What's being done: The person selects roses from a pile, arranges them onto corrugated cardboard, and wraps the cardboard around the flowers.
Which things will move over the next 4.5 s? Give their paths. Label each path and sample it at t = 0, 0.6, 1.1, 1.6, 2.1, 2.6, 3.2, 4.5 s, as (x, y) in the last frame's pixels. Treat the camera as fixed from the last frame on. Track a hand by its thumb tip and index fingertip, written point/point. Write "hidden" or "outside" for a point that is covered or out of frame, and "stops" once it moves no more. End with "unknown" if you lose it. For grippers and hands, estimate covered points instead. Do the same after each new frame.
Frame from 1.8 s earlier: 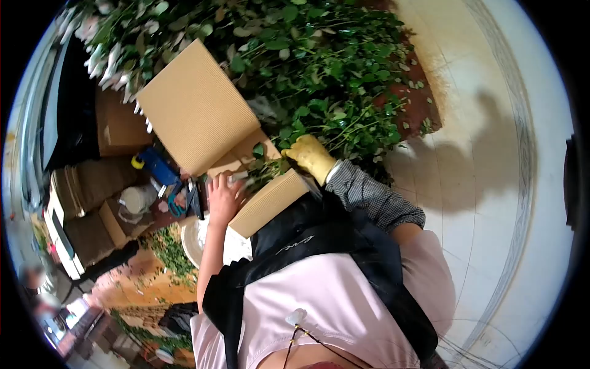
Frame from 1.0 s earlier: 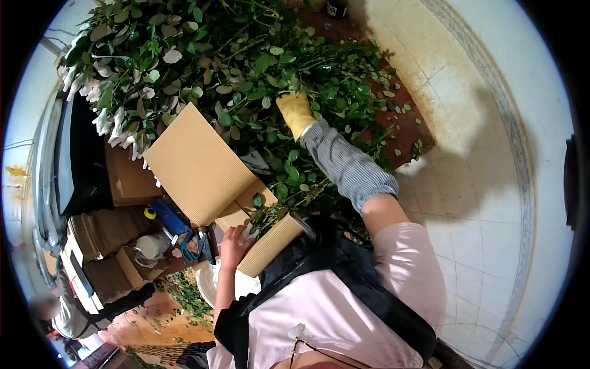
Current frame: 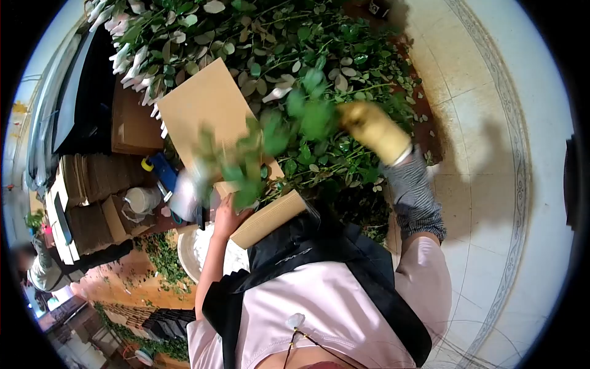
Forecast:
pink rose with leafy stem: (281, 134) (294, 172) (289, 170) (291, 176) (291, 176) (291, 176) (291, 176) hidden
pink rose with leafy stem: hidden hidden hidden hidden (338, 90) (344, 83) (364, 56) (295, 164)
right hand: (343, 124)/(336, 116) (327, 162)/(324, 160) (329, 159)/(327, 160) (329, 172)/(323, 160) (334, 99)/(333, 95) (378, 81)/(376, 75) (445, 96)/(440, 86) (340, 39)/(337, 23)

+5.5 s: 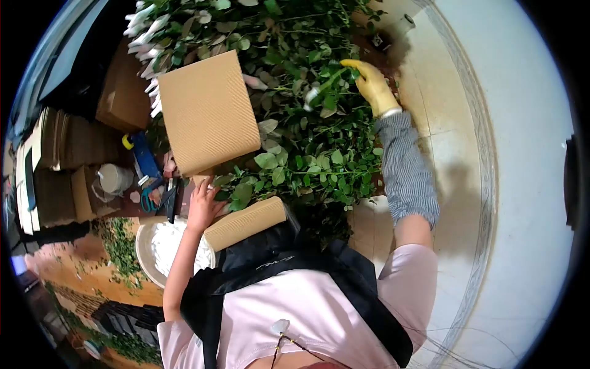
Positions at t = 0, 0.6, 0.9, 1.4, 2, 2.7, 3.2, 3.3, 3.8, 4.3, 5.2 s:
pink rose with leafy stem: (336, 78) (408, 187) hidden hidden hidden hidden hidden hidden hidden hidden hidden
pink rose with leafy stem: hidden hidden hidden (317, 88) (259, 165) (233, 164) (233, 164) (233, 164) (233, 164) (233, 164) hidden
white foam net sleeves: hidden hidden hidden hidden hidden (184, 198) (192, 205) (176, 206) (174, 203) (163, 200) (170, 191)
left hand: (222, 204)/(218, 188) (223, 202)/(219, 188) (222, 203)/(218, 188) (222, 201)/(217, 185) (224, 204)/(217, 188) (200, 203)/(203, 210) (210, 213)/(210, 217) (186, 218)/(190, 223) (189, 207)/(192, 209) (180, 202)/(183, 204) (197, 185)/(197, 189)
right hand: (358, 79)/(344, 66) (424, 176)/(427, 158) (395, 197)/(396, 190) (338, 87)/(335, 79) (291, 165)/(283, 158) (199, 212)/(184, 207) (234, 206)/(242, 203) (233, 205)/(241, 201) (235, 199)/(241, 194) (225, 190)/(232, 184) (236, 170)/(237, 164)

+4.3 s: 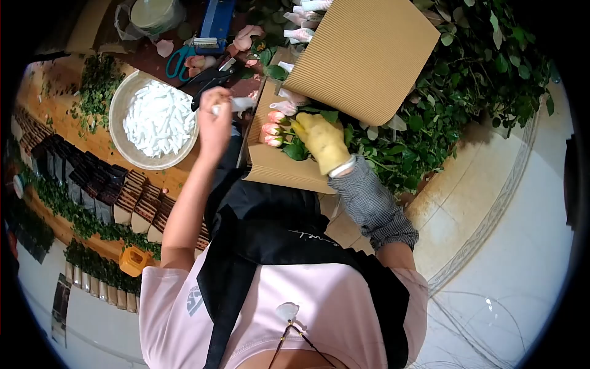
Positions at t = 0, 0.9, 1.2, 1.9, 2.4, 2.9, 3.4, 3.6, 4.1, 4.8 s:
white foam net sleeves: (235, 105) (263, 105) (156, 134) hidden hidden hidden hidden hidden hidden hidden
left hand: (232, 100)/(232, 104) (275, 102)/(269, 104) (158, 136)/(146, 138) (255, 124)/(258, 120) (291, 157)/(281, 153) (295, 162)/(283, 148) (261, 112)/(259, 113) (251, 109)/(256, 106) (273, 142)/(268, 133) (293, 150)/(283, 138)
right hand: (293, 125)/(302, 123) (313, 110)/(318, 105) (313, 116)/(316, 109) (275, 141)/(292, 131) (285, 130)/(292, 132) (283, 137)/(288, 134) (286, 135)/(285, 120) (285, 138)/(285, 120) (285, 137)/(287, 122) (281, 139)/(285, 126)

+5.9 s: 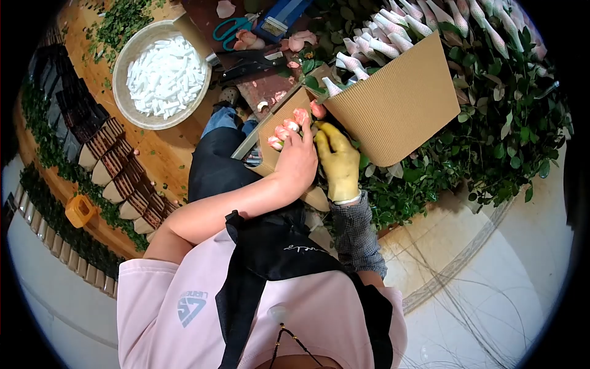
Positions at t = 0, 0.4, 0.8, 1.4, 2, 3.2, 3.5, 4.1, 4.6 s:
large corrugated cardboard sheet: (358, 129) (358, 129) (358, 129) (332, 173) (310, 144) (306, 155) (327, 145) (325, 139) (327, 148)
small cardboard divider: hidden hidden hidden hidden hidden (295, 119) (292, 119) (310, 121) (310, 121)
left hand: (304, 156)/(300, 139) (306, 151)/(304, 138) (299, 146)/(297, 135) (281, 134)/(285, 122) outside (295, 129)/(286, 114) (278, 209)/(284, 192) (301, 158)/(296, 144) (298, 165)/(300, 149)
right hand: (319, 136)/(321, 124) (320, 128)/(325, 120) (355, 147)/(368, 128) (374, 177)/(364, 152) (300, 156)/(315, 125) (299, 151)/(319, 128) (286, 148)/(312, 116) (313, 148)/(323, 129) (351, 197)/(355, 197)

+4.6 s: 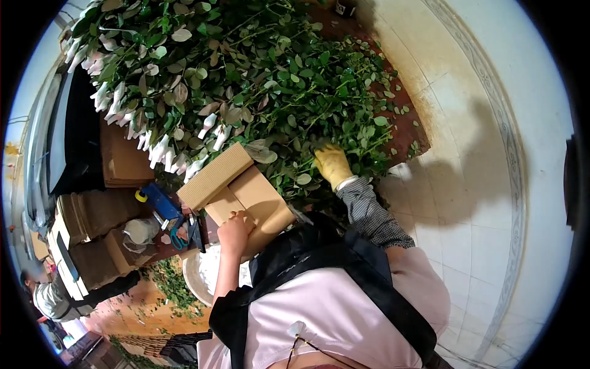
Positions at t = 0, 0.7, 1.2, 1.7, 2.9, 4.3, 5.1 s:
pink rose with leafy stem: hidden (307, 126) (327, 126) (269, 195) (278, 198) stops
left hand: (252, 223)/(241, 219) (254, 227)/(243, 216) (253, 226)/(243, 215) (238, 229)/(235, 213) (242, 233)/(241, 228) (247, 230)/(241, 211) (206, 208)/(206, 201)
right hand: (317, 160)/(319, 154) (306, 133)/(303, 132) (354, 124)/(338, 104) (289, 188)/(287, 189) (310, 185)/(302, 175) (264, 122)/(266, 117) (201, 112)/(202, 110)

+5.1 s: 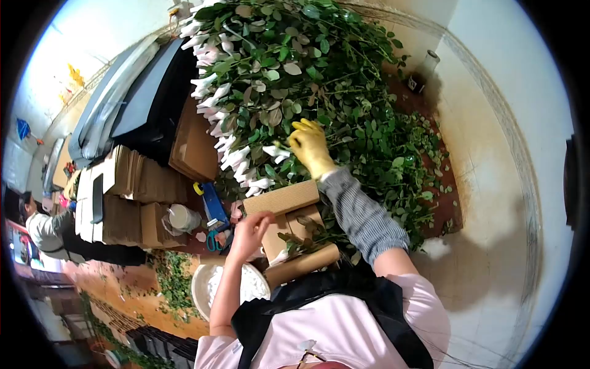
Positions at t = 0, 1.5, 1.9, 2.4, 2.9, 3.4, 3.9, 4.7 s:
pink rose with leafy stem: (323, 148) (353, 192) (347, 196) (332, 233) (325, 236) (330, 229) hidden hidden
pink rose with leafy stem: hidden hidden hidden hidden hidden hidden (318, 198) (329, 228)
left hand: (269, 219)/(270, 214) (306, 207)/(303, 192) (305, 207)/(298, 188) (283, 257)/(287, 245) (281, 254)/(284, 248) (285, 258)/(286, 242) (284, 256)/(283, 235) (284, 251)/(281, 243)
right hand: (291, 140)/(293, 138) (459, 220)/(451, 214) (348, 199)/(350, 182) (357, 221)/(355, 219) (347, 236)/(348, 239) (349, 184)/(345, 168) (361, 197)/(359, 190) (358, 219)/(353, 212)

